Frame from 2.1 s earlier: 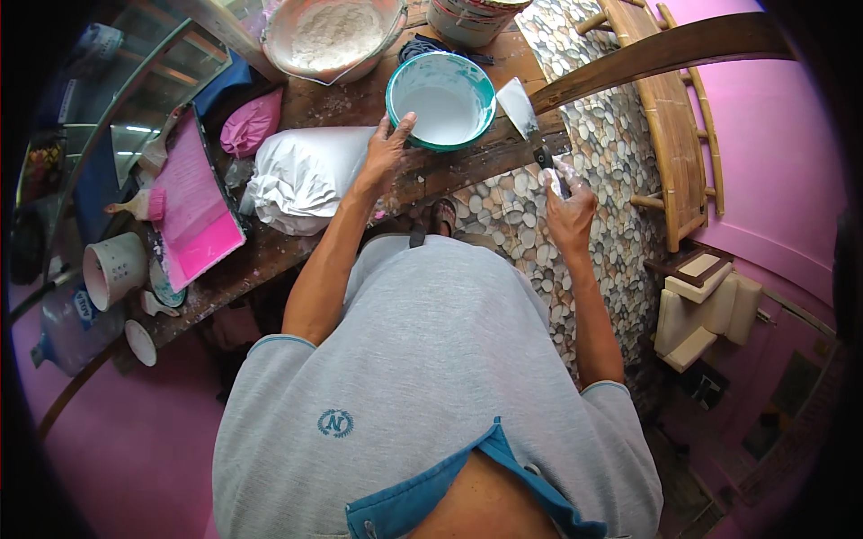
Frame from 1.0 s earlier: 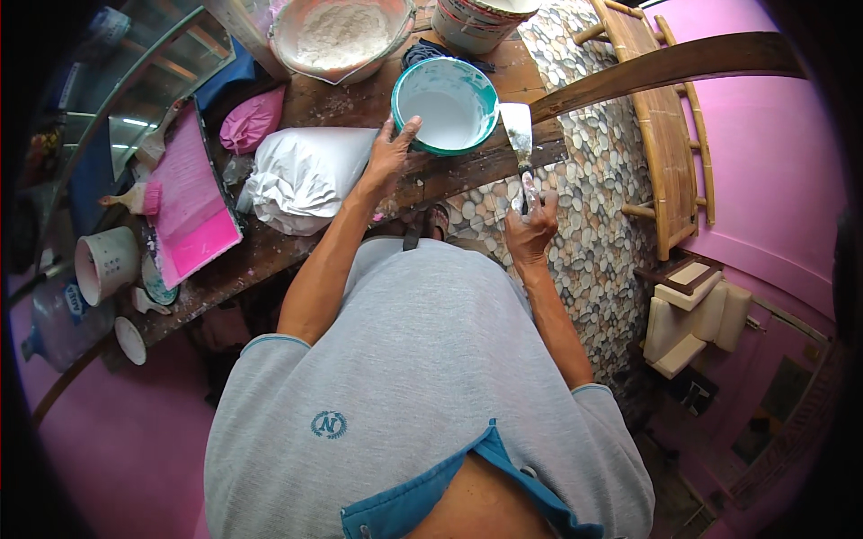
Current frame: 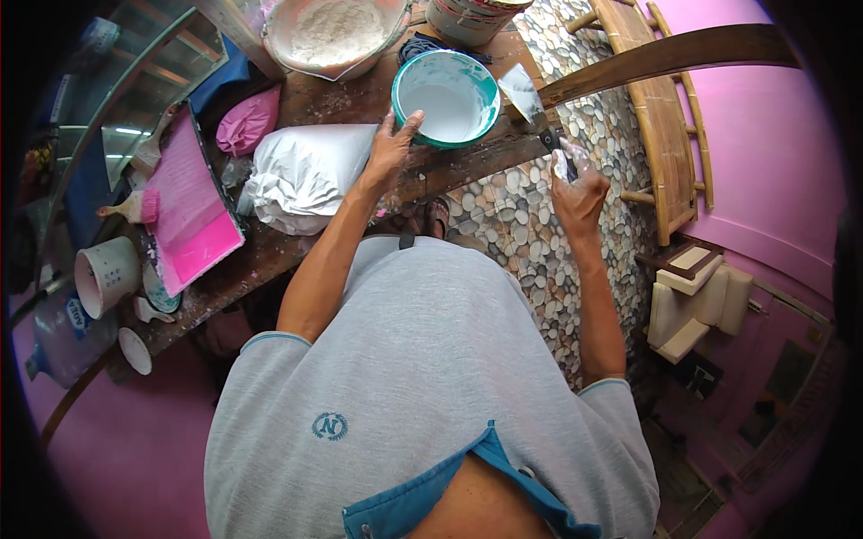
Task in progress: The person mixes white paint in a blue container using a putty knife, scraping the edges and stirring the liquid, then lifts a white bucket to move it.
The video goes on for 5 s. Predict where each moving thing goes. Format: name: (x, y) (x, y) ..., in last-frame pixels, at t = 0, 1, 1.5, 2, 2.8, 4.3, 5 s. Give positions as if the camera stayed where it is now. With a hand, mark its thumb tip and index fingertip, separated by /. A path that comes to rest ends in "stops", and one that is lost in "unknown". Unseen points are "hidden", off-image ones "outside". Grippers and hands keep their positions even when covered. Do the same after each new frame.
putty knife with black handle: (538, 121) (462, 98) (474, 109) (459, 93) (438, 71) stops
left hand: (420, 113)/(409, 110) (423, 113)/(402, 113) (417, 118)/(400, 115) (388, 135)/(391, 111) (379, 117)/(377, 97) (568, 132)/(558, 134) (474, 247)/(466, 249)
right hand: (560, 155)/(565, 142) (492, 111)/(490, 98) (478, 107)/(495, 96) (427, 69)/(432, 59) (525, 173)/(527, 178) (619, 151)/(610, 155) (529, 10)/(516, 22)

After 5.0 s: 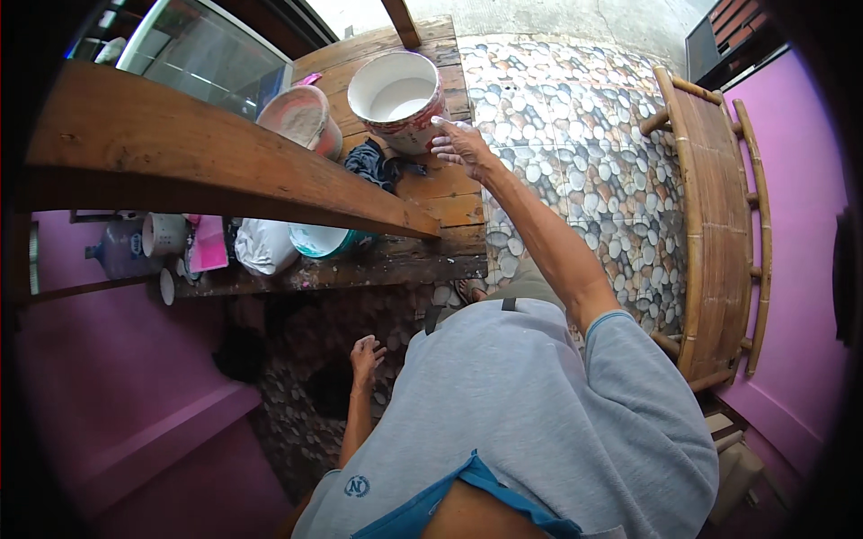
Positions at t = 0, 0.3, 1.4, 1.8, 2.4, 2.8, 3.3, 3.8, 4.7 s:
white bucket with red print: (399, 102) (402, 101) (501, 185) (499, 283) (399, 321) (343, 317) (325, 304) (314, 300) (349, 298)
left hand: (372, 338)/(374, 337) (401, 396)/(400, 398) (461, 276)/(442, 253) (477, 327)/(452, 251) (381, 358)/(388, 286) (339, 342)/(347, 277) (326, 314)/(347, 262) unknown
right hand: (434, 120)/(437, 132) (413, 107)/(424, 115) (550, 188)/(550, 195) (558, 296)/(556, 300) (451, 350)/(453, 348) (388, 342)/(394, 346) (364, 313)/(377, 321) (352, 291)/(367, 301) (409, 321)/(411, 324)

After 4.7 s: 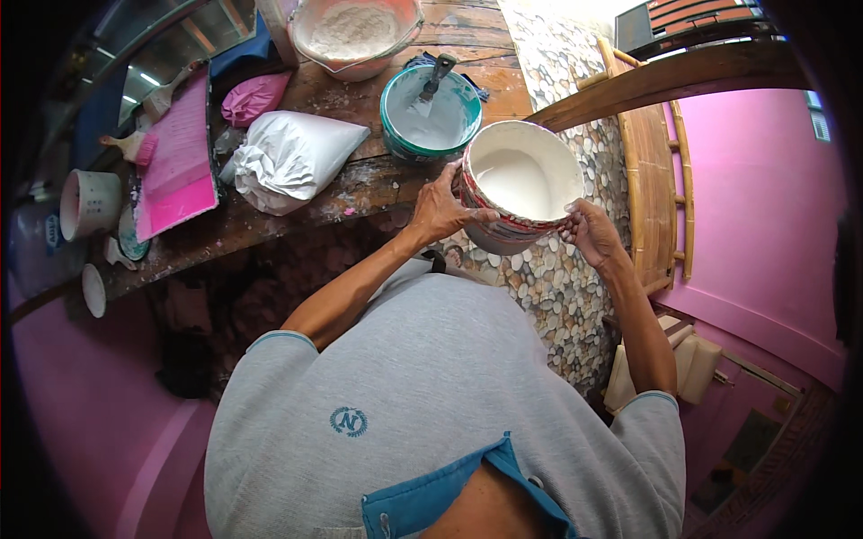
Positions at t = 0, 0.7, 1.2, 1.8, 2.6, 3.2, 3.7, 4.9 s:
teal paint container: (430, 112) (430, 112) (430, 112) (430, 112) (430, 112) (430, 112) (430, 112) (450, 129)
putty knife with black handle: (431, 85) (431, 85) (431, 85) (431, 85) (431, 85) (431, 85) (431, 89) (451, 141)
white bucket with red print: (520, 185) (597, 207) (598, 134) (477, 23) (488, 40) stops
left hand: (496, 219)/(464, 161) (343, 274)/(331, 285) (357, 321)/(357, 331) (407, 313)/(409, 324) (419, 243)/(416, 240) (446, 209)/(420, 201) (370, 132)/(368, 132) (424, 155)/(408, 124)
right hand: (570, 205)/(564, 210) (620, 221)/(614, 224) (617, 134)/(612, 136) (503, 33)/(501, 40) (544, 182)/(537, 182) (525, 149)/(509, 143) (433, 77)/(434, 62) (460, 141)/(463, 135)

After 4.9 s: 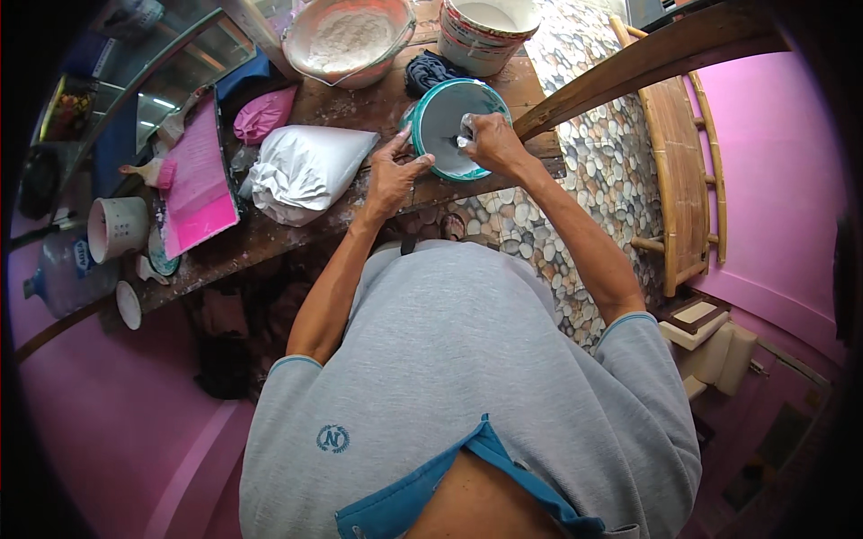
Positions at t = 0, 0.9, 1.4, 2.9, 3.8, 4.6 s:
putty knife with black handle: (458, 140) (460, 139) (461, 136) (468, 146) (484, 128) (460, 133)
right hand: (467, 140)/(471, 133) (468, 141)/(473, 131) (470, 141)/(472, 130) (476, 150)/(481, 144) (489, 138)/(489, 129) (465, 140)/(467, 134)

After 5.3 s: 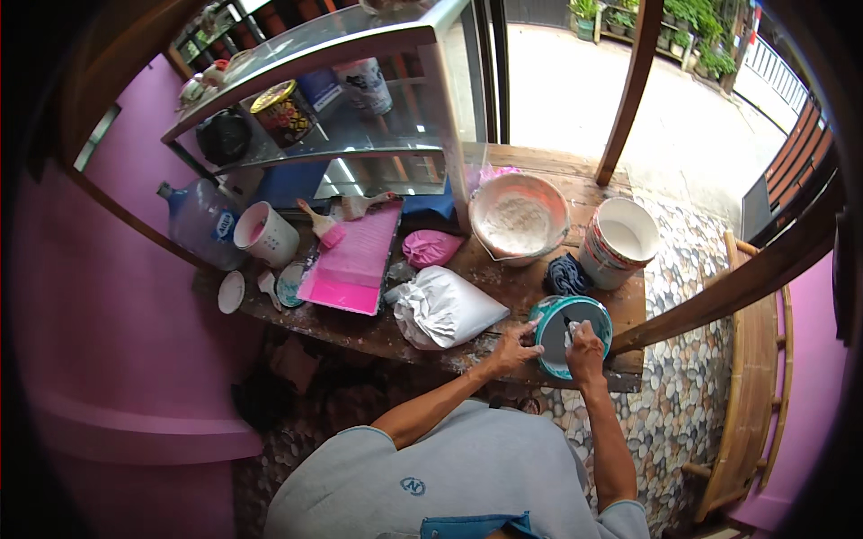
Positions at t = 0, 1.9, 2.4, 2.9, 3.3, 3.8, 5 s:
putty knife with black handle: (569, 327) (560, 350) (566, 351) (585, 344) (565, 340) (557, 330) (577, 330)
right hand: (575, 340)/(572, 333) (565, 354)/(569, 351) (567, 350)/(573, 350) (586, 349)/(590, 346) (570, 345)/(575, 340) (559, 338)/(559, 330) (583, 335)/(585, 331)

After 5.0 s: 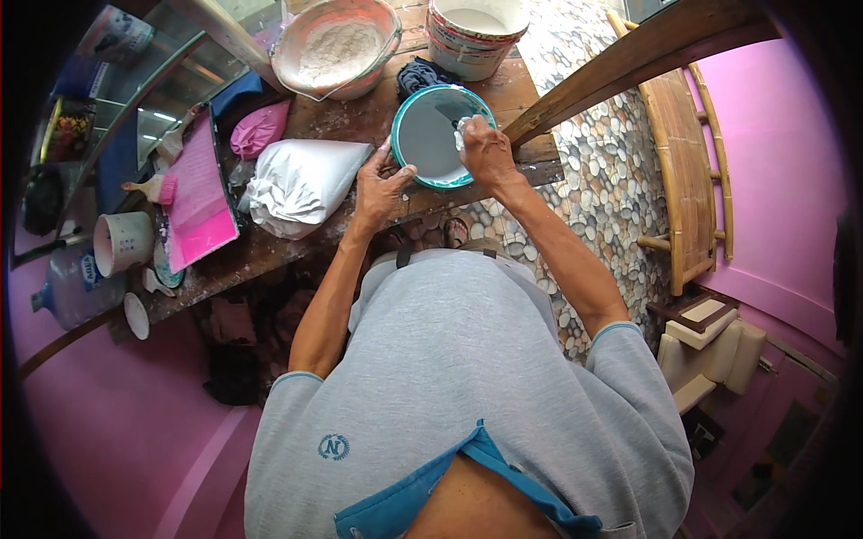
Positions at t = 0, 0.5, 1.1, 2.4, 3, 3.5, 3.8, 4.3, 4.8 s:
teal paint container: (442, 136) (444, 137) (444, 136) (420, 134) (428, 142) (422, 148) (425, 154) stops
putty knife with black handle: (458, 133) (462, 124) (441, 159) (428, 123) (424, 120) (422, 159) (441, 145) (428, 166) (426, 179)
left hand: (414, 168)/(399, 136) (416, 168)/(400, 136) (414, 167)/(399, 137) (398, 165)/(384, 147) (391, 148)/(384, 131) (385, 158)/(377, 137) (392, 164)/(385, 141) (389, 166)/(384, 144) (379, 169)/(374, 147)
right hand: (468, 136)/(468, 131) (474, 129)/(473, 126) (448, 158)/(455, 158) (434, 118)/(435, 113) (426, 124)/(432, 115) (432, 160)/(437, 150) (444, 149)/(448, 139) (435, 164)/(439, 157) (432, 177)/(437, 170)

